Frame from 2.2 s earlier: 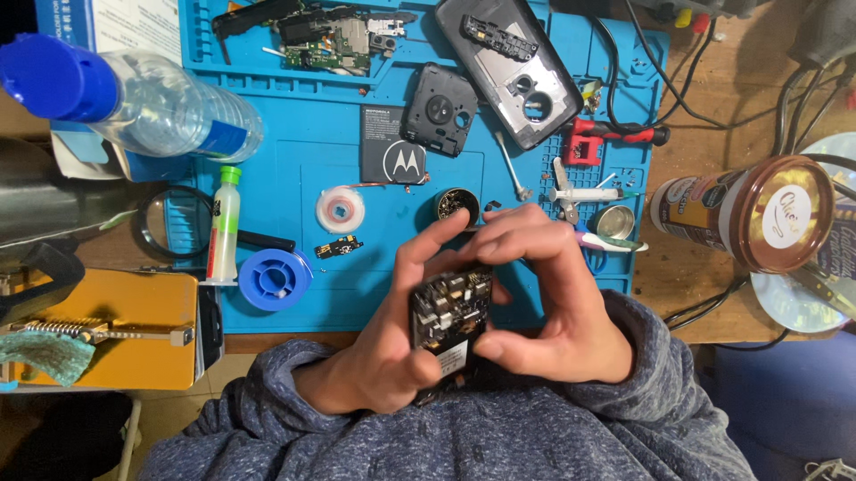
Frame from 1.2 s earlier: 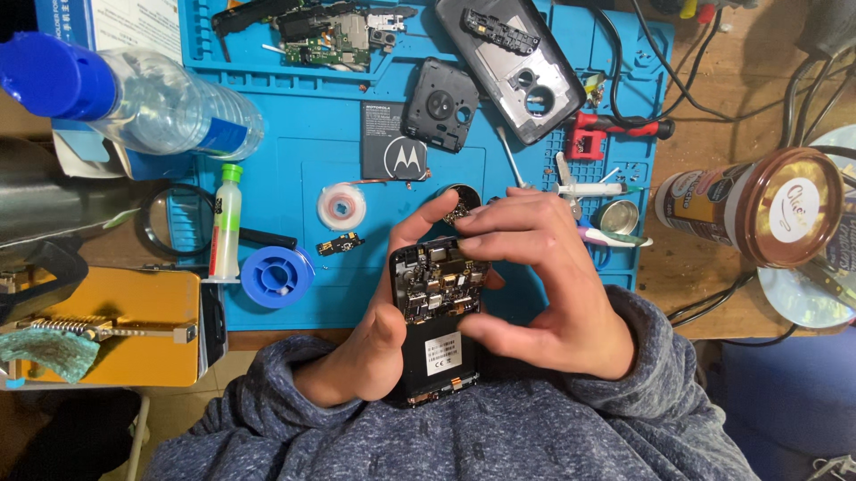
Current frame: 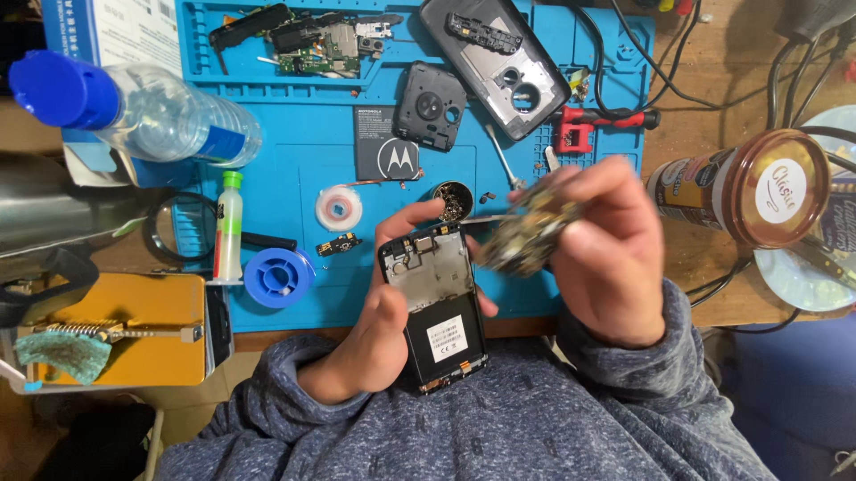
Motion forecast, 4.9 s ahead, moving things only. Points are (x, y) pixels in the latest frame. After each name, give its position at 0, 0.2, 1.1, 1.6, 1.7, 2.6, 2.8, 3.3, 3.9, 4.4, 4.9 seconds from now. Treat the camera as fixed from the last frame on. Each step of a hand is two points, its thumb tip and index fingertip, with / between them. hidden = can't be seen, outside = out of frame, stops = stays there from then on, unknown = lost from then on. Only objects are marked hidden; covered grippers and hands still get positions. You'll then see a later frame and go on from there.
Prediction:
black phone chassis with white label: (436, 309) (425, 302) (428, 239) (433, 235) (433, 234) (397, 214) stops
phone motherboard with metal shields: (531, 230) (598, 203) (571, 223) (516, 240) (505, 245) (497, 264) (493, 265) (474, 272) (477, 279) (478, 272) (410, 279)
left hand: (388, 302)/(440, 218) (389, 298)/(424, 232) (447, 233)/(407, 146) (468, 239)/(426, 158) (469, 240)/(429, 164) (471, 292)/(450, 228) (505, 314)/(459, 231) (494, 323)/(445, 245) (486, 345)/(438, 267) (483, 283)/(455, 227) (448, 314)/(398, 236)
right hand: (569, 238)/(575, 209) (641, 223)/(653, 187) (624, 249)/(631, 214) (556, 237)/(574, 203) (544, 240)/(558, 206) (529, 249)/(543, 222) (529, 248)/(543, 224) (502, 262)/(496, 216) (500, 327)/(502, 229) (496, 342)/(478, 238) (532, 206)/(541, 189)

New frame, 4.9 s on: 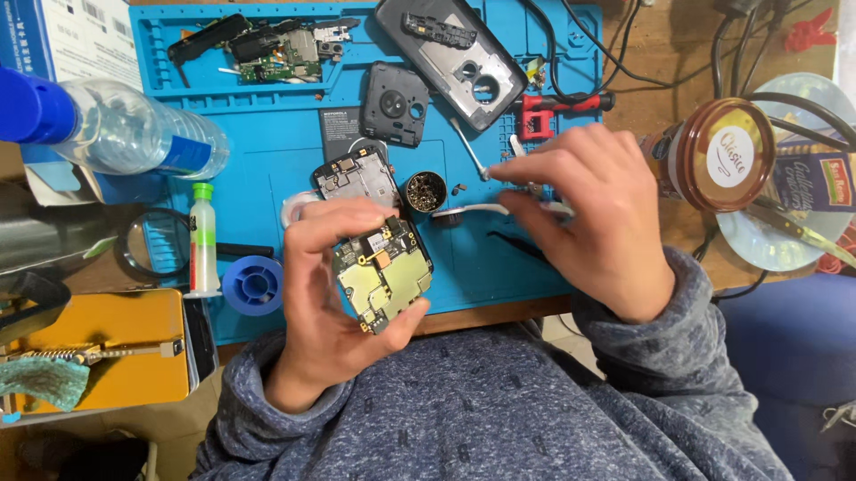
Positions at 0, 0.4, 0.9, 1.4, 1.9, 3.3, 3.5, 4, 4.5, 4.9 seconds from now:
phone motherboard with metal shields: (383, 274) (376, 271) (383, 272) (379, 270) (412, 277) (419, 289) (413, 291) (441, 282) (451, 289) (455, 296)
tiny black camera module: (459, 188) (459, 188) (460, 195) (461, 203) (462, 212) hidden (459, 234) (455, 263) (449, 262) (444, 261)
left hand: (423, 305)/(367, 233) (412, 308)/(362, 232) (419, 310)/(368, 233) (419, 306)/(367, 235) (448, 317)/(415, 244) (444, 336)/(423, 249) (439, 339)/(422, 252) (469, 315)/(448, 235) (477, 316)/(452, 247) (477, 332)/(451, 263)
right hand: (497, 195)/(503, 178) (465, 198)/(477, 181) (468, 192)/(480, 190) (468, 197)/(477, 194) (475, 216)/(471, 188) (456, 244)/(463, 230) (464, 252)/(475, 230) (462, 285)/(463, 261) (461, 273)/(450, 258) (457, 283)/(454, 257)

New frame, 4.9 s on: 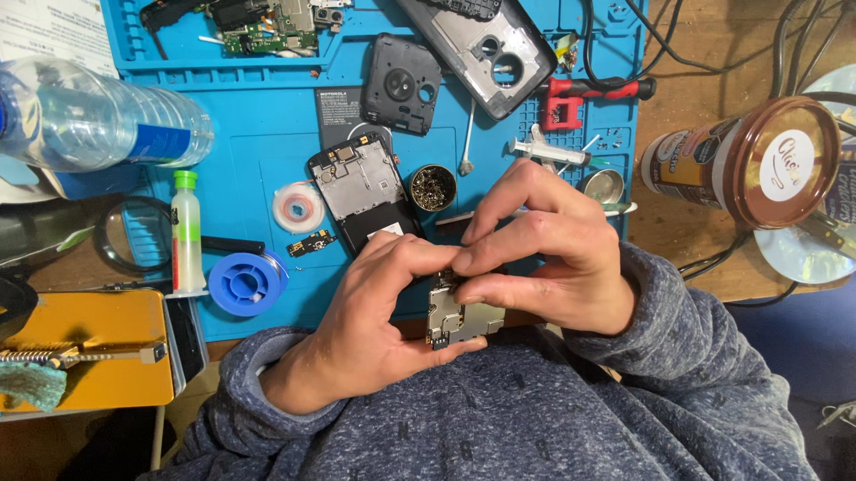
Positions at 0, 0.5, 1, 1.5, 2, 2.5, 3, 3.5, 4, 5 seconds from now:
phone motherboard with metal shields: (461, 307) (440, 276) (381, 234) (403, 246) (414, 255) (417, 268) (420, 282) (436, 302) (468, 318) (460, 303)
tiny black camera module: (452, 278) hidden hidden hidden hidden hidden hidden hidden hidden (495, 229)
left hand: (484, 348)/(459, 271) (465, 334)/(447, 234) (393, 290)/(401, 195) (419, 307)/(425, 206) (428, 320)/(432, 211) (431, 336)/(437, 223) (432, 352)/(439, 241) (451, 368)/(451, 264) (483, 370)/(494, 275) (474, 279)/(479, 264)
right hand: (465, 300)/(463, 271) (529, 247)/(504, 207) (466, 244)/(476, 217) (439, 255)/(445, 219) (436, 254)/(453, 222) (445, 260)/(449, 234) (445, 286)/(453, 251) (451, 262)/(443, 235) (457, 262)/(453, 249) (488, 244)/(511, 229)

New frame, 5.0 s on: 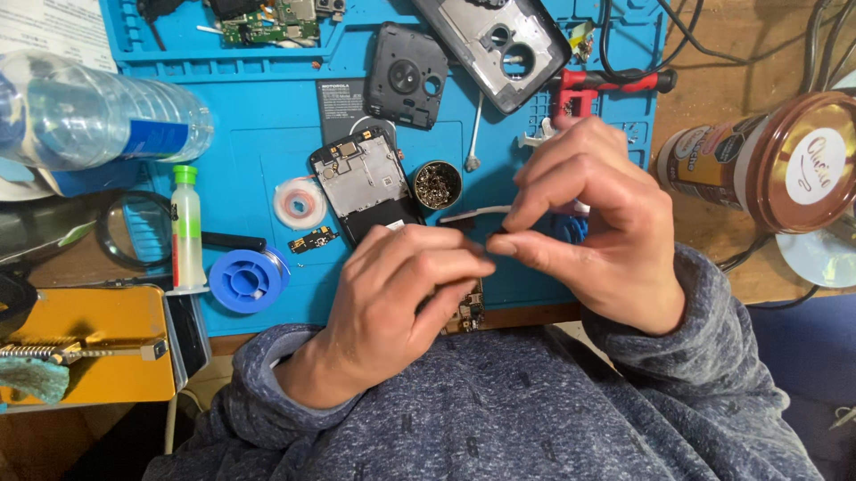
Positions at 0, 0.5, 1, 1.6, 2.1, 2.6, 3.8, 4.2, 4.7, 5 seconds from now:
phone motherboard with metal shields: (463, 307) (449, 310) (464, 302) (476, 299) (475, 281) (479, 279) (485, 280) (484, 281) (481, 288) (474, 282)
tiny black camera module: (500, 232) (505, 221) (533, 248) hidden hidden hidden hidden hidden hidden hidden
left hand: (478, 282)/(483, 267) (432, 338)/(440, 307) (458, 336)/(432, 319) (459, 279)/(452, 288) (463, 287)/(456, 279) (464, 289)/(460, 278) (476, 295)/(469, 282) (475, 295)/(471, 282) (471, 298)/(464, 285) (466, 296)/(460, 280)
right hand: (492, 249)/(517, 233) (492, 229)/(529, 220) (522, 262)/(550, 246) (483, 308)/(500, 287) (490, 287)/(505, 271) (483, 290)/(504, 273) (496, 305)/(509, 286) (496, 305)/(507, 290) (501, 306)/(514, 282) (501, 303)/(489, 296)

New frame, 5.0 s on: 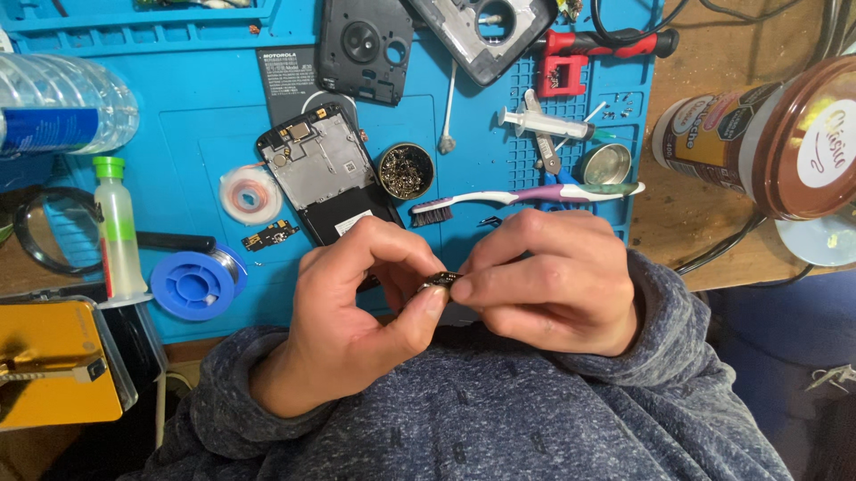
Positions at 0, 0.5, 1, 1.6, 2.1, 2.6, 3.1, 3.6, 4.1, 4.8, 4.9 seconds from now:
phone motherboard with metal shields: (448, 283) (450, 286) (464, 280) stops
left hand: (440, 297)/(433, 280) (440, 299)/(429, 283) (448, 297)/(429, 280) (454, 298)/(436, 281) (456, 307)/(443, 282) (451, 296)/(441, 280) (455, 309)/(444, 278) (451, 292)/(438, 274) (451, 294)/(435, 276) (461, 306)/(447, 278) (458, 300)/(444, 278)
right hand: (478, 308)/(464, 299) (469, 308)/(485, 273) (470, 300)/(477, 260) (475, 297)/(477, 274) (478, 301)/(482, 272) (480, 309)/(481, 296) (486, 300)/(486, 284) (479, 302)/(489, 272) (485, 311)/(488, 286) stops

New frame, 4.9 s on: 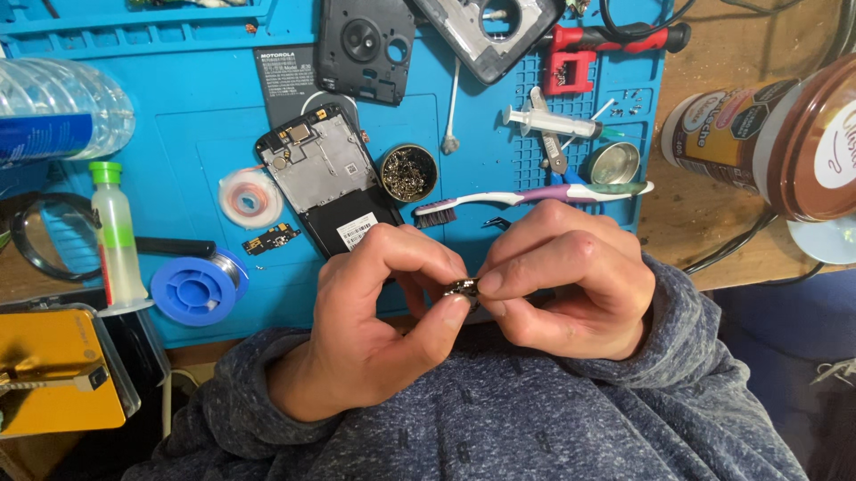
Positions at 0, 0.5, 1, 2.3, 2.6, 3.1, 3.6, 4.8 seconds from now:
phone motherboard with metal shields: (468, 289) (472, 291) (481, 289) (484, 294) (506, 310) (497, 307) (501, 334) (581, 246)
left hand: (463, 306)/(449, 282) (470, 314)/(458, 283) (453, 298)/(439, 282) (472, 312)/(463, 286) (504, 365)/(478, 269) (484, 389)/(444, 267) (483, 427)/(453, 291) (385, 314)/(281, 157)
right hand: (488, 306)/(497, 289) (498, 321)/(500, 293) (480, 321)/(473, 259) (497, 302)/(502, 299) (524, 295)/(504, 289) (519, 369)/(492, 269) (511, 405)/(522, 277) (563, 333)/(624, 187)

